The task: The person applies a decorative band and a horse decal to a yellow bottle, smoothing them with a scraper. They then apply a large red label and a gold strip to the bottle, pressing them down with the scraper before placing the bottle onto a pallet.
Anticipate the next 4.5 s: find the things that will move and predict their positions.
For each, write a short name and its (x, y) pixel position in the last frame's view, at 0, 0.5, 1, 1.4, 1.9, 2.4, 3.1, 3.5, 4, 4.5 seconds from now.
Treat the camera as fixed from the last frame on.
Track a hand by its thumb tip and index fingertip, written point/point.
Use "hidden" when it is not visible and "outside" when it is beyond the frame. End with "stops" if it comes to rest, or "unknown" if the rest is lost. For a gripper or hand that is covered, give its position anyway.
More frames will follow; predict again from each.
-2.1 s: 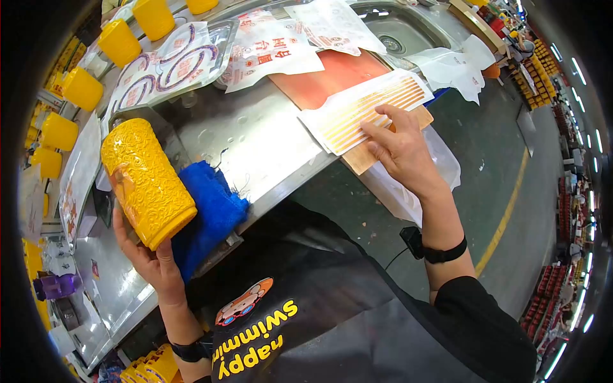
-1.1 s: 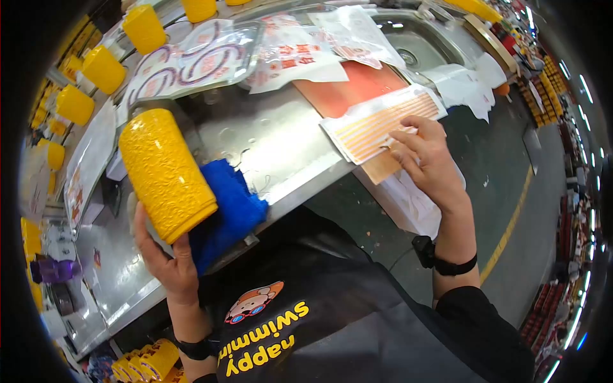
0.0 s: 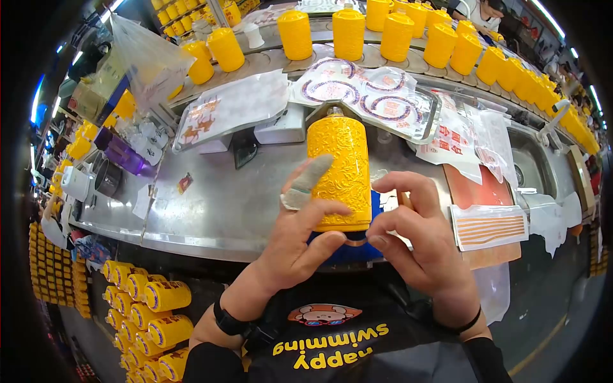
thin gold decal strip: (357, 241) (336, 228) (342, 227) (342, 227) (343, 227) (364, 229) (373, 226) (374, 227) (373, 226) (368, 227)
left hand: (345, 234)/(344, 204) (303, 218)/(300, 218) (320, 223)/(304, 195) (323, 224)/(306, 192) (311, 236)/(305, 229) (330, 247)/(336, 249) (337, 245)/(346, 250) (339, 245)/(346, 251) (337, 244)/(345, 248) (333, 247)/(338, 249)
right hand: (373, 238)/(381, 232) (365, 228)/(372, 225) (363, 228)/(371, 225) (366, 229)/(375, 226) (367, 229)/(377, 227) (387, 229)/(392, 235) (396, 227)/(399, 232) stops

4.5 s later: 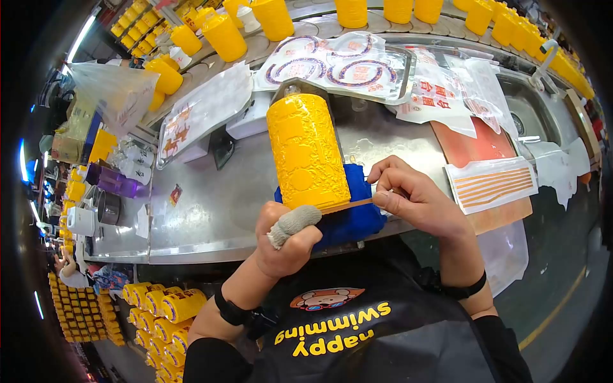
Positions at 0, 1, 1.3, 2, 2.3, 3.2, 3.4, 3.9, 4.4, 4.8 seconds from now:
thin gold decal strip: (347, 205) (338, 206) (348, 204) (346, 205) (342, 206) (335, 207) (342, 206) (339, 207) (316, 212) (323, 210)
left hand: (315, 232)/(317, 234) (307, 220)/(295, 219) (315, 233)/(323, 234) (318, 230)/(329, 232) (315, 229)/(322, 233) (312, 233)/(317, 234) (319, 231)/(329, 232) (314, 234)/(325, 236) (311, 216)/(292, 188) (310, 211)/(286, 182)
right hand: (375, 201)/(384, 203) (380, 195)/(389, 198) (380, 196)/(389, 202) (370, 201)/(379, 202) (367, 199)/(377, 203) (356, 204)/(365, 205) (358, 204)/(366, 201) (354, 204)/(364, 204) (343, 213)/(346, 161) (339, 214)/(341, 163)

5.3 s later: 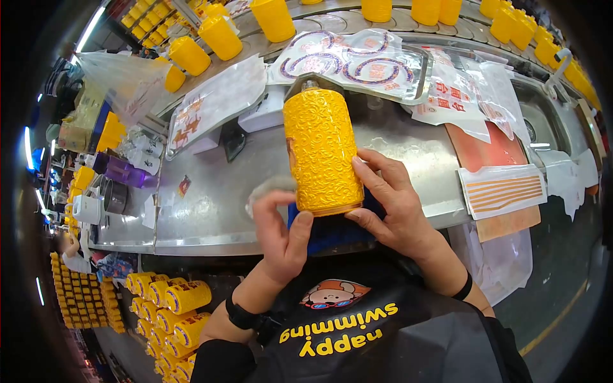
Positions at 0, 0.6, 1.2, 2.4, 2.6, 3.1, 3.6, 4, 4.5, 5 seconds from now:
yellow-orange scraper card: hidden hidden (337, 224) (355, 213) (368, 205) hidden hidden hidden hidden hidden
red Chinese-character label decal: hidden hidden hidden hidden hidden hidden (447, 85) (448, 84) (450, 70) (385, 73)
left hand: (313, 218)/(295, 195) (304, 233)/(311, 230) (331, 202)/(330, 160) (339, 200)/(299, 148) (333, 210)/(287, 159) (330, 212)/(292, 161) (326, 217)/(289, 163) (327, 219)/(290, 165) (330, 219)/(296, 161) (325, 212)/(293, 150)
right hand: (352, 213)/(356, 162) (370, 205)/(372, 160) (353, 232)/(340, 224) (370, 225)/(369, 217) (375, 217)/(378, 209) (490, 103)/(470, 97) (469, 83)/(456, 82) (457, 80)/(461, 75) (459, 59)/(461, 58) (413, 63)/(426, 56)

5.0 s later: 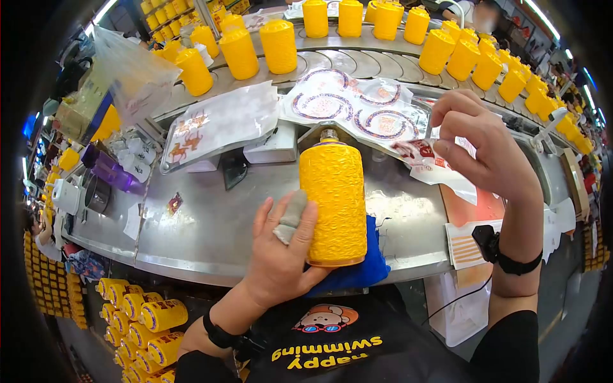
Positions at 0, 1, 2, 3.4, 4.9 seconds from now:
red Chinese-character label decal: (414, 149) (331, 193) stops
left hand: (330, 261)/(312, 203) (328, 207)/(304, 162) (335, 269)/(301, 194) (325, 209)/(319, 169) (324, 206)/(304, 166)
right hand: (440, 146)/(452, 142) (331, 163)/(343, 155) (364, 178)/(354, 154) (346, 195)/(337, 160) (344, 191)/(337, 157)

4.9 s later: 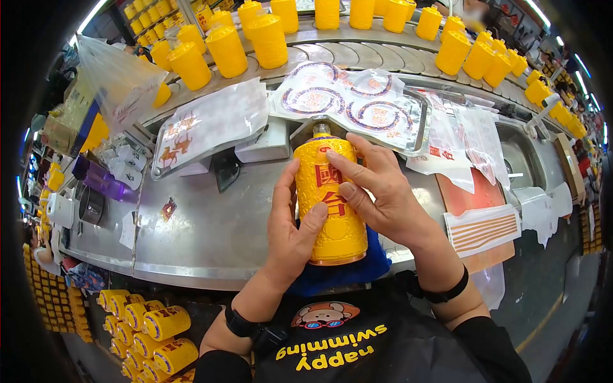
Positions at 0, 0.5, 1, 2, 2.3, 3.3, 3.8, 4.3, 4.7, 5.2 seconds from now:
left hand: (322, 204)/(299, 164) (325, 205)/(301, 161) (318, 194)/(298, 160) (305, 150)/(309, 127) (313, 145)/(315, 137) (309, 144)/(314, 137) (322, 143)/(316, 138) (306, 141)/(314, 136) (307, 141)/(313, 137) (318, 145)/(313, 138)
right hand: (343, 187)/(334, 153) (359, 187)/(360, 156) (377, 181)/(383, 137) (369, 149)/(371, 140) (364, 173)/(339, 135) (365, 166)/(342, 137) (374, 137)/(373, 128) (358, 171)/(332, 146) (358, 165)/(334, 142) (370, 165)/(340, 139)

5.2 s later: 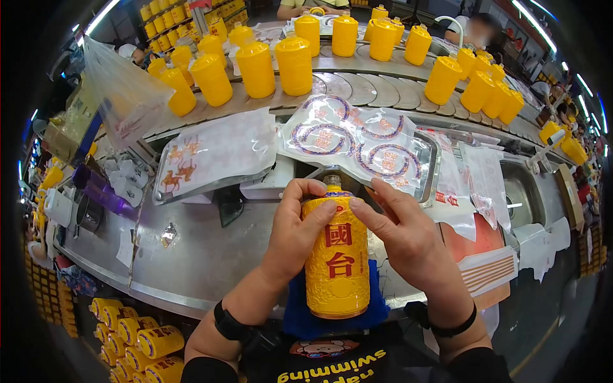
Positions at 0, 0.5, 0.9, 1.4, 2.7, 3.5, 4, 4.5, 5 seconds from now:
yellow-orange scraper card: hidden (389, 220) (363, 190) hidden hidden (340, 331) hidden hidden hidden
left hand: (331, 203)/(326, 192) (337, 210)/(327, 187) (336, 210)/(325, 187) (332, 201)/(327, 188) (315, 294)/(317, 253) (301, 299)/(296, 261) (314, 228)/(306, 199) (322, 227)/(308, 198) (328, 270)/(336, 231)
right hand: (381, 225)/(355, 202) (395, 206)/(397, 188) (362, 180)/(364, 163) (377, 224)/(350, 197) (346, 191)/(340, 181) (355, 315)/(354, 307) (349, 236)/(367, 190) (355, 224)/(356, 193) (364, 223)/(357, 196)

